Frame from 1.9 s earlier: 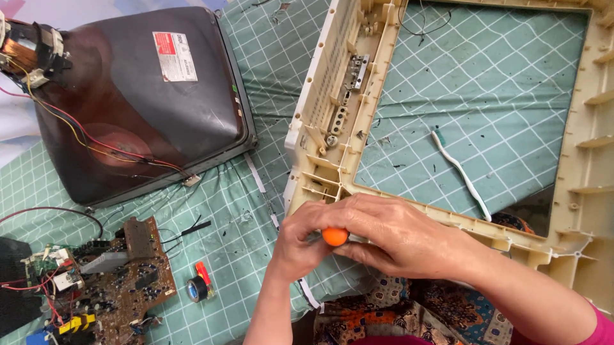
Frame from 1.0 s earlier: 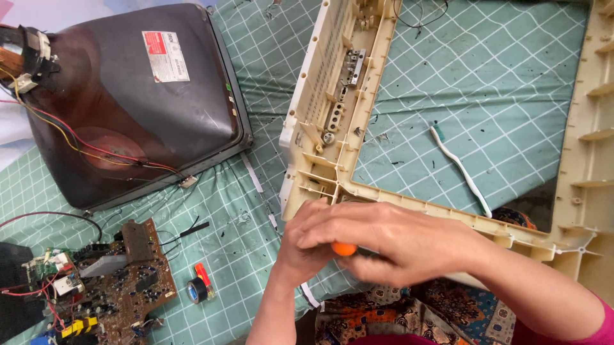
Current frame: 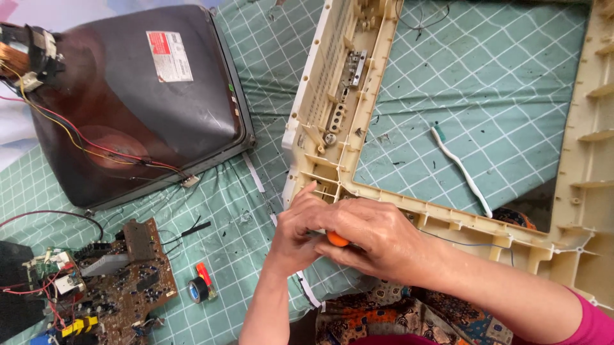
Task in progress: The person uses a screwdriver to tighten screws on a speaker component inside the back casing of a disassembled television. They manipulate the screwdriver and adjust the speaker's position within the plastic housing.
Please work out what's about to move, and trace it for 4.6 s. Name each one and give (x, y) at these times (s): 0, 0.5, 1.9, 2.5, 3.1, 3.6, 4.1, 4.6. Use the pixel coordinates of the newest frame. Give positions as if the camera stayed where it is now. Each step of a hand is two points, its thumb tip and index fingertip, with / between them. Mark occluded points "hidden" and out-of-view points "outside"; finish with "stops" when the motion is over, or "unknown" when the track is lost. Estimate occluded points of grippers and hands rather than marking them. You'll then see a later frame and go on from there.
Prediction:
blue and orange screwdriver: (337, 238) (413, 250) (503, 190) (514, 185) (600, 191) (589, 189) (586, 192) (581, 177)
left hand: (339, 232)/(335, 226) (373, 245)/(349, 198) (362, 127)/(357, 128) (390, 147)/(385, 144) (400, 156)/(407, 148) (401, 160)/(410, 151) (401, 157)/(411, 152) (398, 160)/(406, 155)
right hand: (319, 250)/(309, 223) (403, 259)/(405, 240) (482, 184)/(508, 169) (489, 180)/(520, 163) outside outside outside outside

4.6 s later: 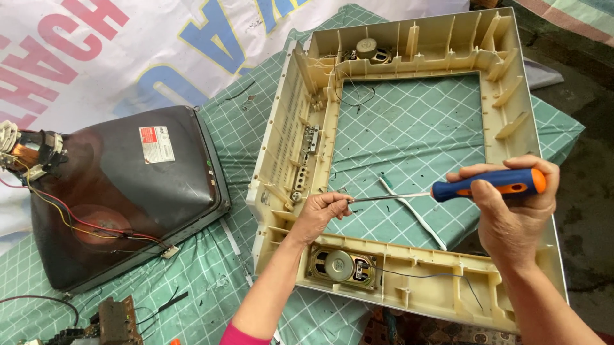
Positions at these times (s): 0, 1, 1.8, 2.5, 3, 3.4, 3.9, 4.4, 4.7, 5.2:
blue and orange screwdriver: (453, 190) (437, 187) (427, 175) (434, 179) (378, 207) (361, 211) (354, 214) (350, 214) (369, 206) (385, 206)
small metal screw: (351, 201) (340, 192) (335, 186) (333, 195) (305, 236) (298, 239) (298, 241) hidden hidden hidden
left hand: (346, 204)/(353, 200) (335, 193)/(341, 188) (328, 187)/(333, 182) (310, 179)/(321, 176) (296, 220)/(300, 214) (300, 224)/(304, 218) (303, 227)/(308, 222) (304, 228)/(308, 223) (314, 236)/(309, 238) (317, 242)/(308, 248)
right hand: (480, 182)/(512, 169) (456, 181)/(493, 158) (458, 176)/(477, 152) (471, 174)/(489, 153) (399, 205)/(410, 178) (380, 212)/(387, 183) (373, 212)/(378, 185) (366, 214)/(371, 187) (392, 207)/(398, 177) (409, 202)/(422, 177)

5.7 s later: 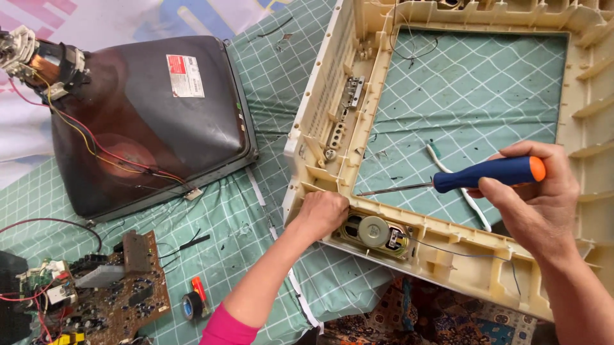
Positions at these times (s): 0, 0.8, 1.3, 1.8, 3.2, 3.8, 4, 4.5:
blue and orange screwdriver: (452, 180) (467, 179) (464, 180) (462, 181) (399, 169) (469, 171) (464, 175) (460, 176)
left hand: (338, 206)/(334, 217) (346, 202)/(345, 202) (348, 201)/(351, 187) (348, 202)/(352, 193) (365, 199)/(368, 189) (358, 210)/(354, 203) stops
right hand: (483, 182)/(508, 154) (519, 175)/(540, 154) (513, 175)/(530, 154) (509, 178)/(530, 156) (387, 183)/(391, 169) (447, 175)/(453, 161) (442, 182)/(443, 167) (440, 184)/(442, 167)

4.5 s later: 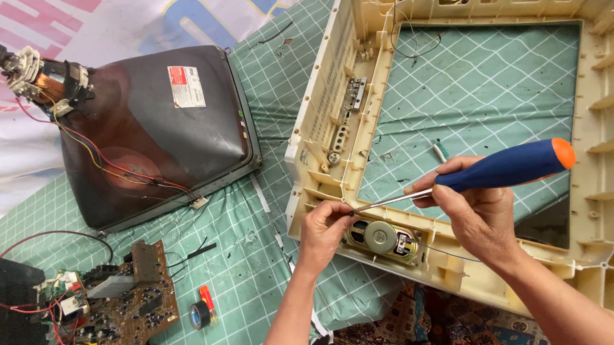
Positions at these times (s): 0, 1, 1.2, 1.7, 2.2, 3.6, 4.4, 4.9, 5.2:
blue and orange screwdriver: (460, 180) (464, 179) (461, 180) (456, 181) (417, 187) (362, 207) (369, 203) (367, 199) (362, 199)
right hand: (439, 189)/(441, 171) (440, 188)/(443, 172) (435, 189)/(437, 174) (430, 192)/(434, 175) (392, 202)/(388, 192) (351, 218)/(347, 209) (354, 217)/(349, 207) (352, 213)/(349, 199) (347, 214)/(355, 199)

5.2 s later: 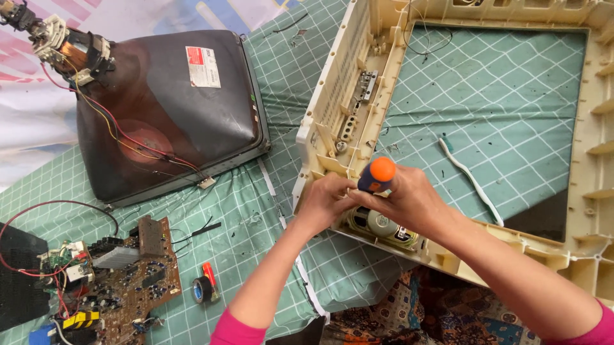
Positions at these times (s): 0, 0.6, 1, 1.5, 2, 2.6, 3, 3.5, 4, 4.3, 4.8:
blue and orange screwdriver: (371, 180) (352, 158) (350, 165) (354, 162) (362, 161) (355, 167) (360, 161) stops
left hand: (362, 197)/(358, 195) (360, 188)/(358, 190) (359, 189)/(351, 199) (363, 192)/(347, 202) (363, 192)/(349, 202) (361, 191)/(344, 203) (362, 192)/(343, 206) (356, 195)/(361, 196) stops
right hand: (356, 193)/(364, 180) (346, 156)/(336, 132) (357, 169)/(331, 146) (346, 173)/(341, 143) (346, 169)/(354, 140) (357, 174)/(336, 146) (349, 174)/(356, 145) (350, 184)/(345, 147) (357, 182)/(339, 146) (348, 177)/(356, 149) (355, 179)/(339, 143)

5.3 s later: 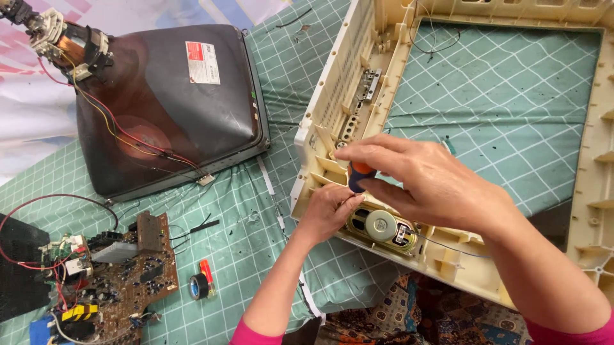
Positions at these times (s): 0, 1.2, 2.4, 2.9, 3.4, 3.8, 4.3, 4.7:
blue and orange screwdriver: (359, 176) (363, 165) (358, 176) (369, 178) (361, 178) (351, 170) (359, 172) (478, 164)
left hand: (363, 196)/(341, 209) (363, 197)/(348, 209) (362, 198)/(341, 209) (356, 195)/(347, 211) (363, 197)/(359, 203) (360, 196)/(352, 210) (364, 200)/(342, 213) (354, 203)/(363, 189)
right hand: (362, 182)/(335, 154) (354, 179)/(362, 145) (361, 188)/(345, 158) (343, 206)/(352, 184) (324, 177)/(341, 183) (316, 190)/(322, 189) (323, 175)/(333, 183) (432, 142)/(447, 142)

